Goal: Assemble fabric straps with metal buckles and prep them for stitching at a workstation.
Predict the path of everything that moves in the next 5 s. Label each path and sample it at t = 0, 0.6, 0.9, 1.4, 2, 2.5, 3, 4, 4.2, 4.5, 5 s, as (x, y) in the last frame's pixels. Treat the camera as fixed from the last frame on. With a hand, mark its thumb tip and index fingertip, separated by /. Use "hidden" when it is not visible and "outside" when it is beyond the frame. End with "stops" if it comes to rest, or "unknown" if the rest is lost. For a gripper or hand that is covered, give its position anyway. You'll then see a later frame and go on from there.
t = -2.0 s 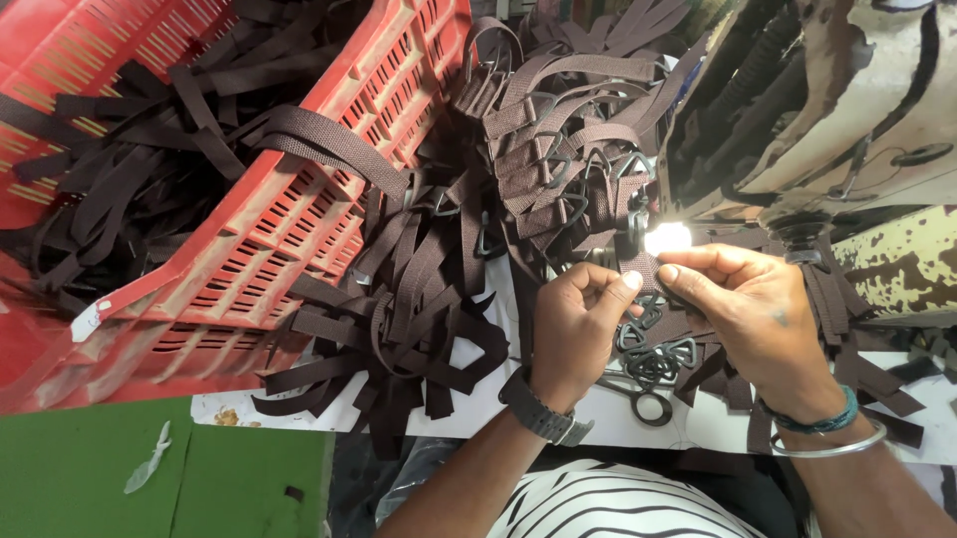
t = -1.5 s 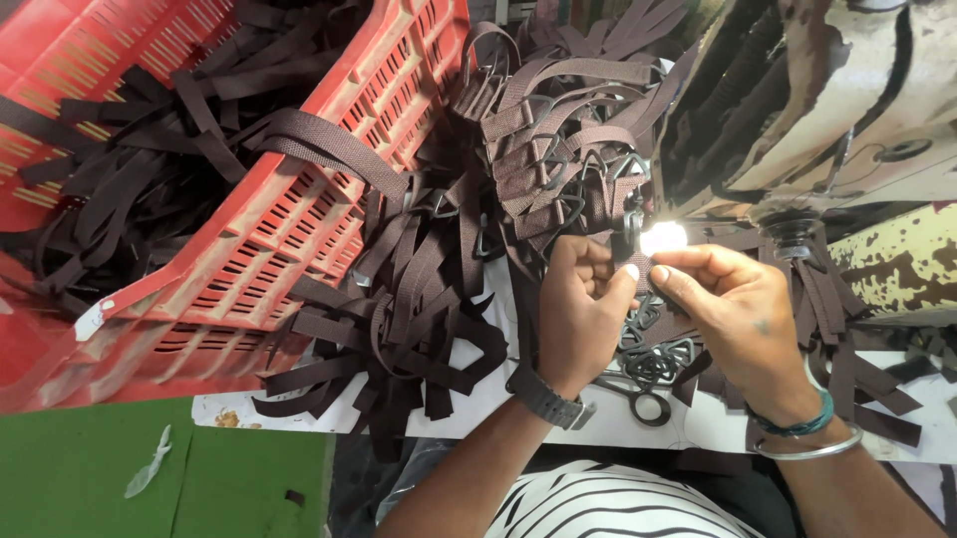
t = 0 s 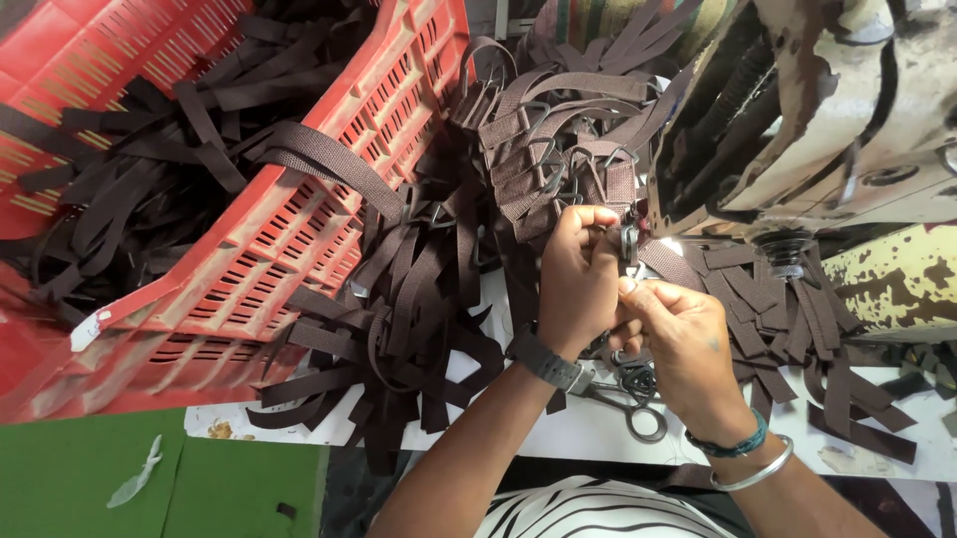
folded brown strap with buckle: hidden hidden hidden (622, 251) (618, 249) (606, 239) stops
short brown fabric strap: hidden hidden hidden hidden hidden hidden hidden (713, 297) (740, 296) (700, 346) (592, 352)
left hand: (612, 240)/(614, 226) (612, 236)/(613, 221) (613, 245)/(641, 221) (618, 270)/(617, 227) (615, 260)/(614, 221) (585, 261)/(585, 232) (624, 333)/(610, 277) (633, 358)/(647, 348) (636, 360)/(649, 351) (665, 373)/(662, 331) (593, 341)/(601, 320)
right hand: (624, 281)/(612, 304) (624, 277)/(612, 304) (625, 280)/(612, 296) (665, 267)/(669, 255) (667, 254)/(668, 260) (673, 258)/(678, 261) (641, 296)/(628, 304) (717, 315)/(725, 289) (752, 311)/(748, 291) (713, 344)/(710, 327) (651, 331)/(644, 312)

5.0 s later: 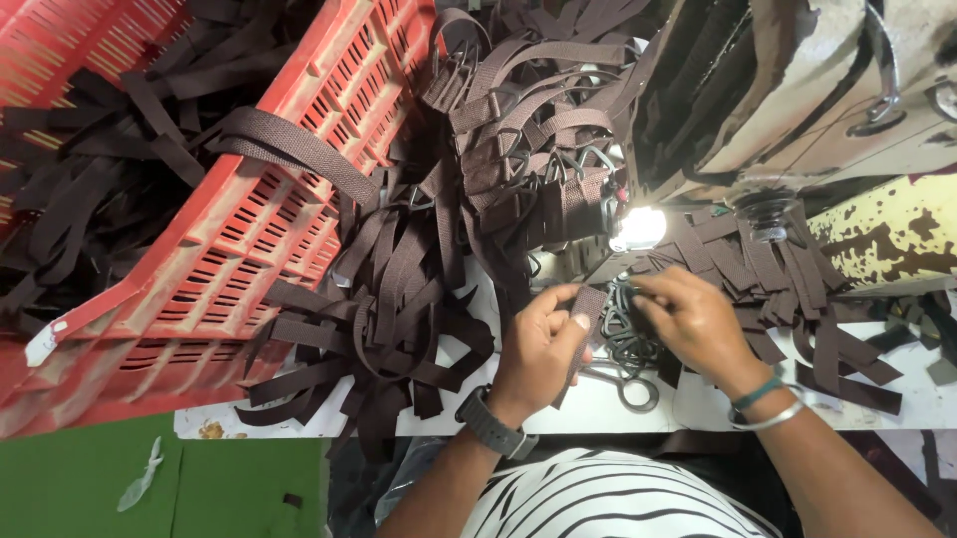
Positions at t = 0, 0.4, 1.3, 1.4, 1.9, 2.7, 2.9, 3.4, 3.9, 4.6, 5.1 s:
short brown fabric strap: (580, 329) (596, 331) (616, 338) (619, 341) (638, 336) (613, 313) (607, 324) (628, 307) (620, 301) (614, 259) (613, 259)
dark metal buckle: hidden (630, 289) (646, 316) (644, 324) (635, 343) (617, 313) (602, 318) (626, 278) (619, 270) (612, 223) (611, 224)
left hand: (581, 318)/(588, 296) (592, 345)/(599, 296) (595, 353)/(622, 314) (592, 359)/(626, 321) (606, 351)/(630, 325) (587, 307)/(571, 266) (594, 290)/(585, 253) (604, 294)/(596, 243) (610, 292)/(616, 273) (603, 235)/(595, 216) (596, 231)/(594, 210)
right hand: (641, 304)/(633, 285) (635, 308)/(639, 298) (665, 315)/(652, 298) (662, 318)/(648, 306) (654, 331)/(639, 321) (669, 350)/(650, 315) (654, 373)/(634, 340) (647, 311)/(641, 312) (638, 310)/(628, 296) (621, 258)/(615, 280) (618, 253)/(615, 279)

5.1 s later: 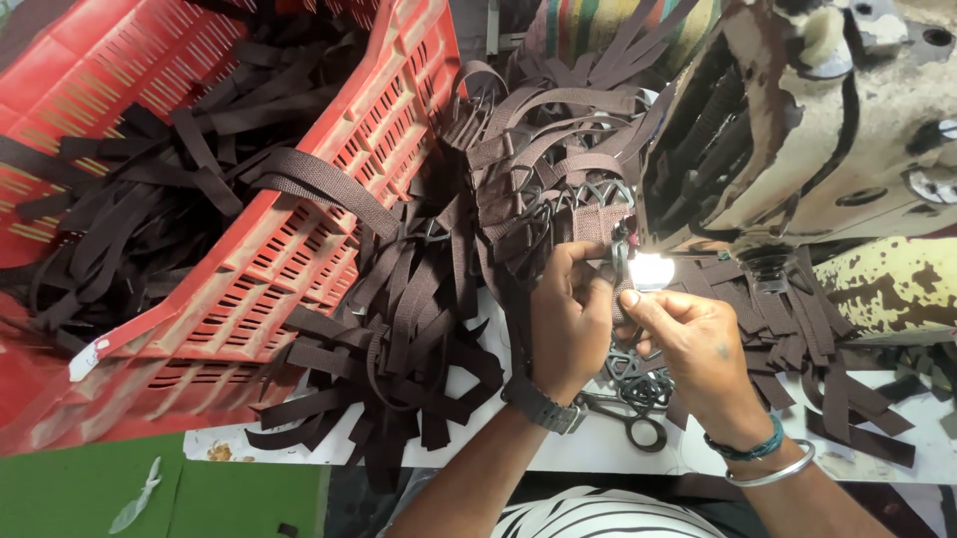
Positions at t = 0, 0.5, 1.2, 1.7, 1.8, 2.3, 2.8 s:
left hand: (605, 272)/(603, 252) (604, 270)/(604, 251) (604, 272)/(603, 253) (603, 274)/(603, 255) (603, 275)/(602, 255) (608, 277)/(609, 258) (604, 300)/(601, 265)
right hand: (625, 294)/(622, 318) (624, 293)/(619, 317) (621, 294)/(617, 319) (621, 295)/(615, 317) (622, 295)/(616, 317) (628, 294)/(621, 318) (660, 335)/(621, 358)

